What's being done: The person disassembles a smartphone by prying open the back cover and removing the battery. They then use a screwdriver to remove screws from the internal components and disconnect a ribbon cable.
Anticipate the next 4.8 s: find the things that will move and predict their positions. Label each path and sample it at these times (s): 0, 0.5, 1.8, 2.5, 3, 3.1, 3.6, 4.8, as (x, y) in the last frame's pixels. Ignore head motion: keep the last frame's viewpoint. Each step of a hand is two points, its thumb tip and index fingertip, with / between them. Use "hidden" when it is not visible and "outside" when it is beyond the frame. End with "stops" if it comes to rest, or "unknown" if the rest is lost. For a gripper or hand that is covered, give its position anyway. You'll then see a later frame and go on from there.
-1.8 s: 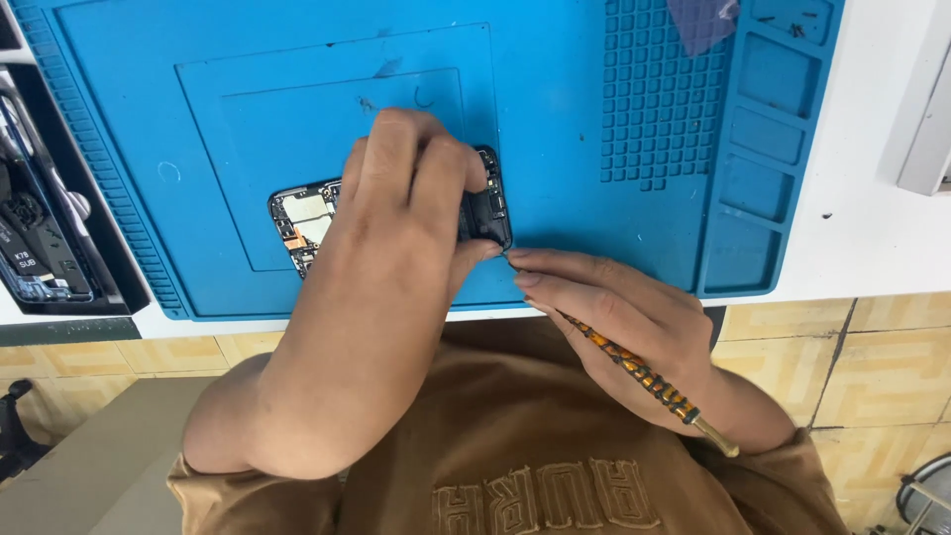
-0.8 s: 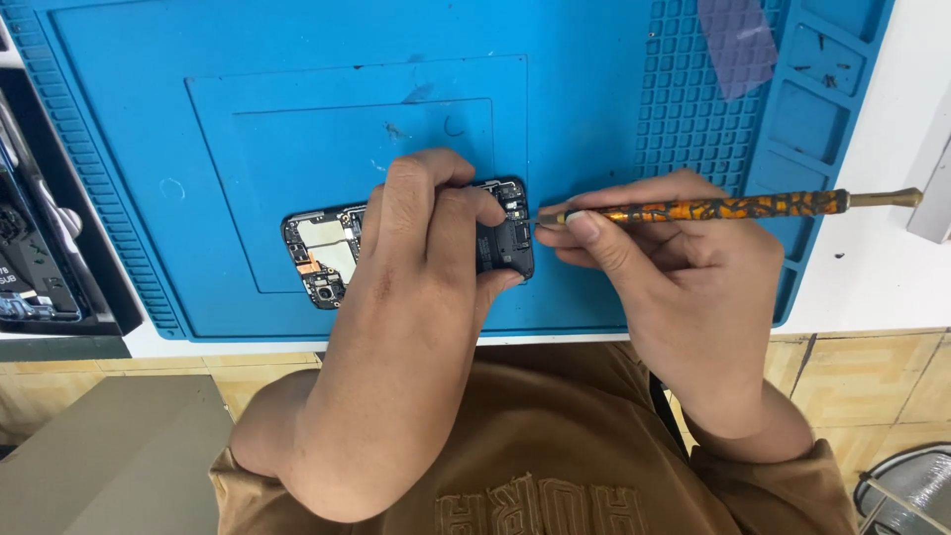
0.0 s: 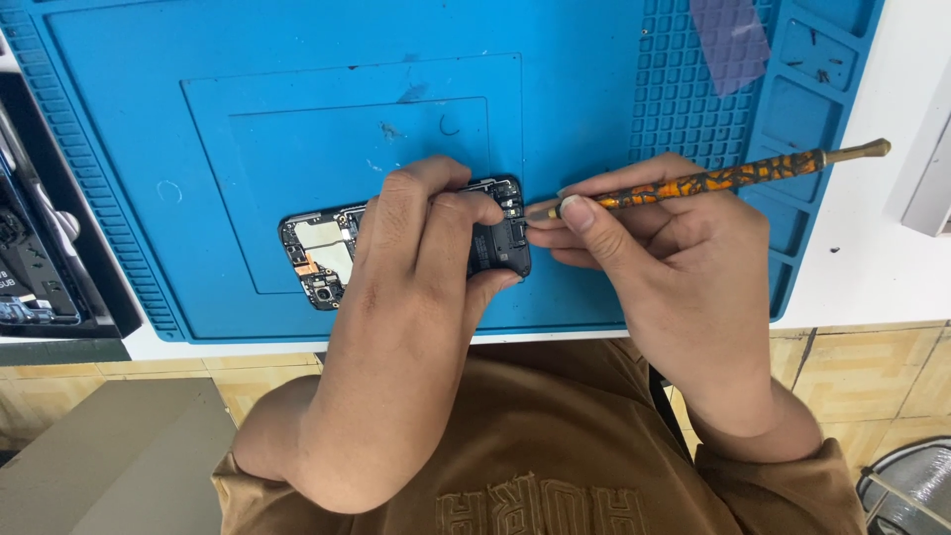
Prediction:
opened smartphone: (404, 242) (406, 243) (385, 335) (384, 308) (391, 235) (392, 222) (346, 212) (381, 131)
orange and black pry tool: (706, 181) (708, 184) hidden outside outside outside hidden hidden
small charging circuit board: hidden hidden (460, 320) (460, 320) (460, 320) (460, 320) (460, 320) (386, 244)
left hand: (522, 280)/(493, 220) (521, 276)/(502, 214) outside (416, 350)/(444, 248) (387, 279)/(439, 180) (373, 264)/(462, 183) (460, 339)/(404, 201) (411, 270)/(368, 261)
right hand: (567, 203)/(562, 208) (569, 206)/(566, 204) outside outside outside outside outside (464, 244)/(463, 235)

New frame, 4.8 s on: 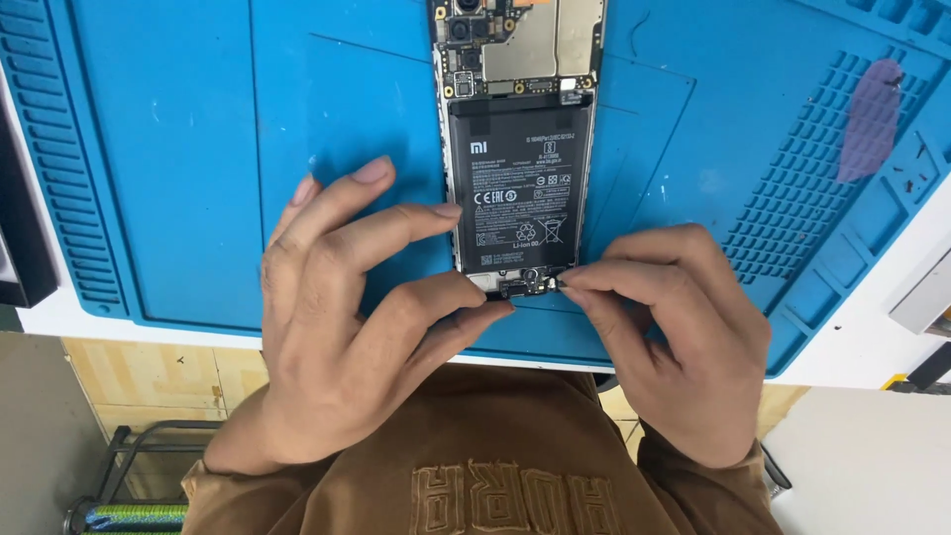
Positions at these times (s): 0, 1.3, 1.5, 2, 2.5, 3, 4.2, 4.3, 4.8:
opened smartphone: (517, 126) (501, 136) (500, 141) (526, 150) (555, 167) (549, 162) (538, 181) (533, 183) (514, 185)
small charging circuit board: (529, 282) (497, 297) (509, 305) (560, 337) (613, 352) (607, 352) (569, 369) (564, 370) (547, 359)
left hand: (510, 303)/(464, 284) (487, 299)/(456, 303) (487, 306)/(475, 308) (513, 320)/(509, 312) (549, 331)/(530, 311) (529, 300)/(513, 301) (510, 313)/(508, 344) (502, 315)/(505, 341) (496, 312)/(495, 327)
right hand: (572, 282)/(579, 273) (572, 276)/(574, 267) (583, 276)/(588, 272) (601, 292)/(606, 280) (616, 306)/(618, 287) (614, 307)/(611, 294) (557, 298)/(579, 299) (567, 296)/(586, 294) (582, 280)/(599, 290)

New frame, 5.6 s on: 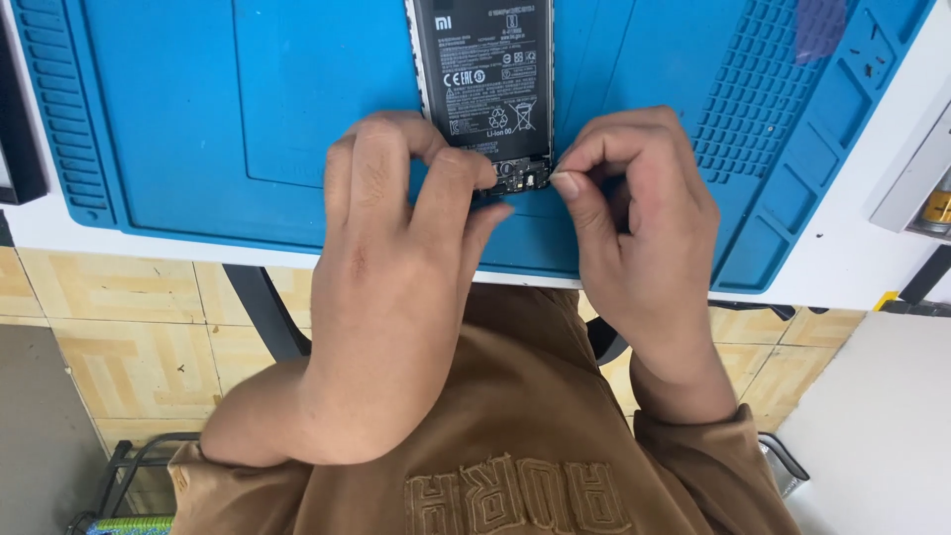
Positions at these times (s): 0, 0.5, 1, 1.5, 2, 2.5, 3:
opened smartphone: (481, 24) (486, 2) (483, 7) (484, 2) outside stops
small charging circuit board: (517, 177) (522, 170) (521, 171) (523, 172) (523, 173) (519, 176) (337, 201)
left hand: (506, 191)/(476, 174) (517, 181)/(479, 167) (513, 190)/(475, 170) (509, 186)/(472, 171) (503, 193)/(489, 162) (509, 196)/(492, 164) (352, 180)/(312, 167)
right hand: (566, 156)/(577, 166) (563, 182)/(590, 165) (568, 159)/(573, 171) (595, 152)/(606, 124) (557, 178)/(564, 158) (554, 182)/(564, 173) (651, 143)/(665, 117)

